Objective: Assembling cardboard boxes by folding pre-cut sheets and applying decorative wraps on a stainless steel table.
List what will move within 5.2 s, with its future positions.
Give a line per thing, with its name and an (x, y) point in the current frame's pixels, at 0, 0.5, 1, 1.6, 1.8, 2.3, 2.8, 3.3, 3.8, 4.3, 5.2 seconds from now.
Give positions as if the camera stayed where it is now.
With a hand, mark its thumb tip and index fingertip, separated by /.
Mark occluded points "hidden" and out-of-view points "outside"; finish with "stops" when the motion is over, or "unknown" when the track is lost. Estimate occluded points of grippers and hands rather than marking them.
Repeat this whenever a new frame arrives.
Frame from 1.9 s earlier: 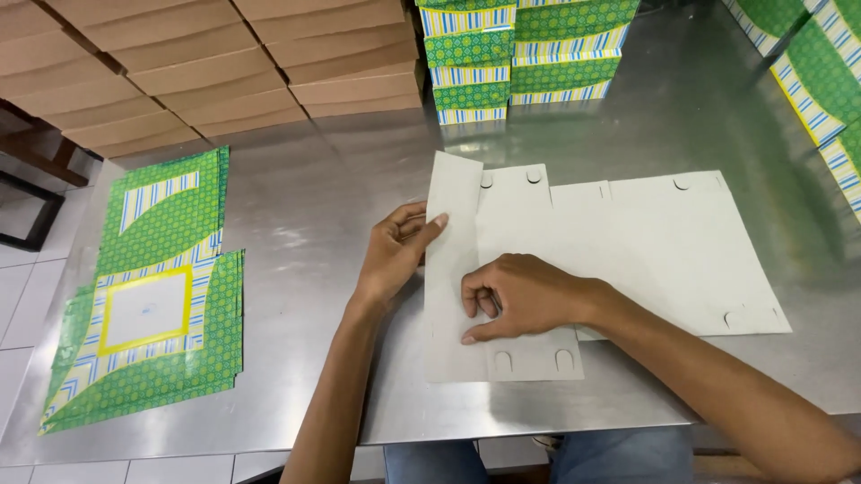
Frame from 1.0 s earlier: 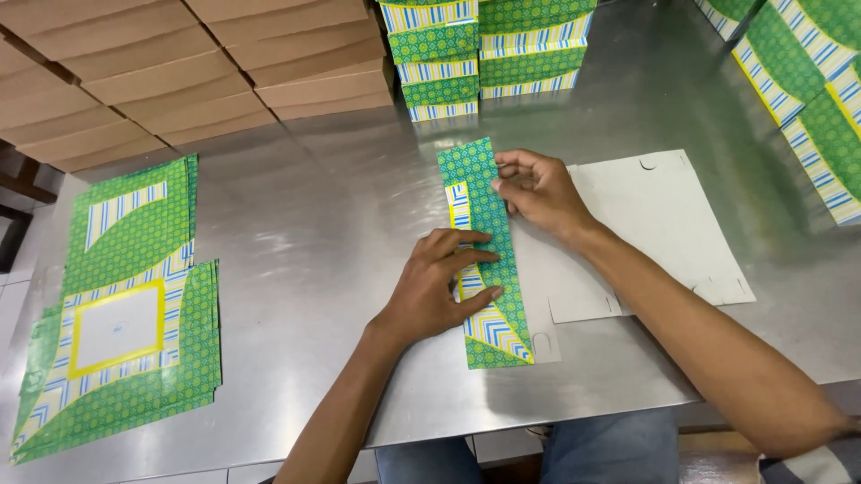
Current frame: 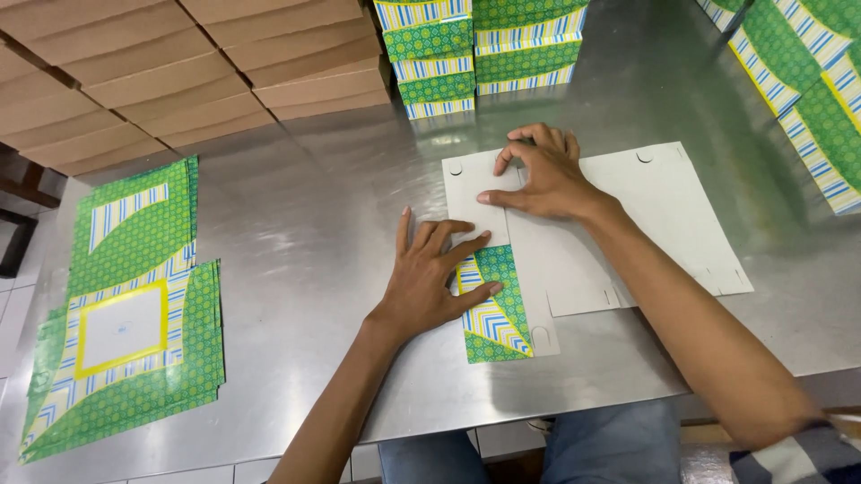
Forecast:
left hand: (498, 287)/(489, 237) (517, 334)/(491, 238) (508, 377)/(498, 248) (499, 320)/(493, 246) (485, 275)/(478, 235) (480, 261)/(481, 225) (481, 262)/(481, 226) (480, 264)/(481, 227) (479, 263)/(479, 228) (480, 263)/(478, 228) (445, 221)/(448, 244)
right hand: (487, 197)/(500, 176) (452, 204)/(494, 166) (499, 205)/(505, 170) (495, 202)/(502, 173) (496, 214)/(497, 176) (516, 291)/(486, 178) (482, 303)/(473, 174) (471, 300)/(471, 169) (509, 303)/(501, 163) (466, 297)/(468, 168) (472, 281)/(463, 285)

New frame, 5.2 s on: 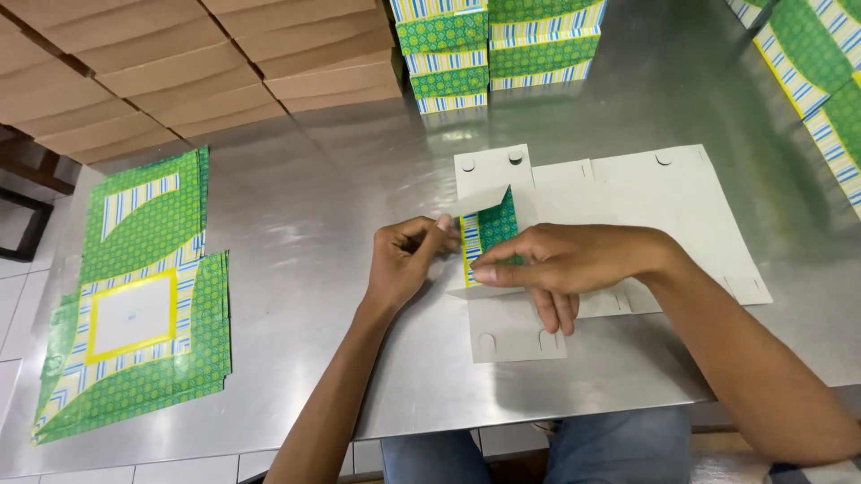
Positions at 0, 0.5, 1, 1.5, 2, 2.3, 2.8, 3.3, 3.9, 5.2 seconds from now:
green patterned box blank with white inside: (589, 246) (553, 226) (537, 206) (549, 238) (573, 257) (561, 253) (489, 247) (461, 253) (502, 253) (531, 253)
left hand: (455, 214)/(458, 238) (446, 213)/(432, 168) (411, 201)/(390, 162) (408, 233)/(406, 167) (433, 243)/(414, 180) (419, 231)/(396, 180) (361, 204)/(359, 178) (309, 174)/(355, 182) (407, 212)/(439, 193) (477, 263)/(455, 193)
right hand: (482, 277)/(473, 280) (460, 313)/(450, 294) (461, 298)/(408, 275) (441, 297)/(412, 296) (441, 300)/(435, 291) (432, 357)/(425, 337) (514, 198)/(494, 192) (466, 246)/(450, 217) (466, 242)/(456, 207) (473, 223)/(459, 189)

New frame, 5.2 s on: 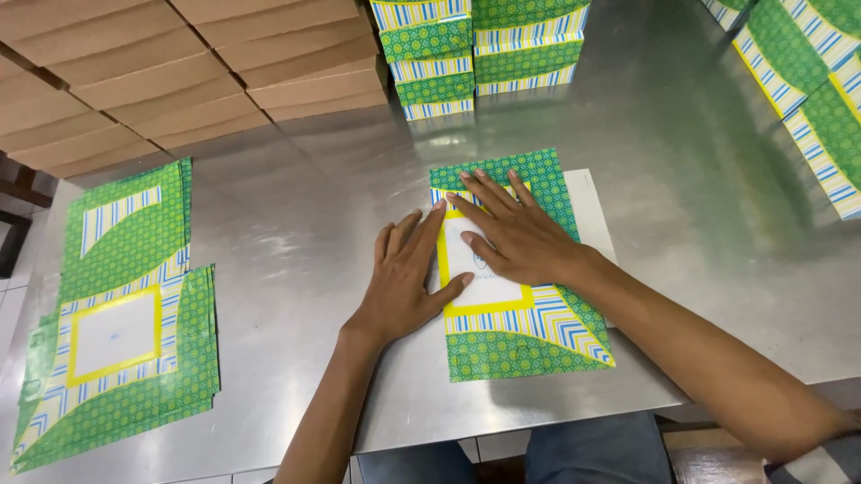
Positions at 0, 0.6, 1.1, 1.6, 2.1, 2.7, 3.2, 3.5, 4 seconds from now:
left hand: (469, 277)/(444, 208) (515, 371)/(482, 291) (464, 319)/(448, 274) (438, 215)/(401, 183) (444, 261)/(402, 204) (452, 305)/(411, 242) (526, 313)/(472, 227) (581, 235)/(541, 159) (585, 224)/(551, 144)
right hand: (463, 237)/(449, 203) (467, 237)/(450, 197) (466, 237)/(449, 201) (463, 235)/(449, 203) (462, 236)/(450, 203) (464, 236)/(450, 201) (541, 137)/(514, 140) (637, 110)/(609, 118) (612, 111)/(593, 121)

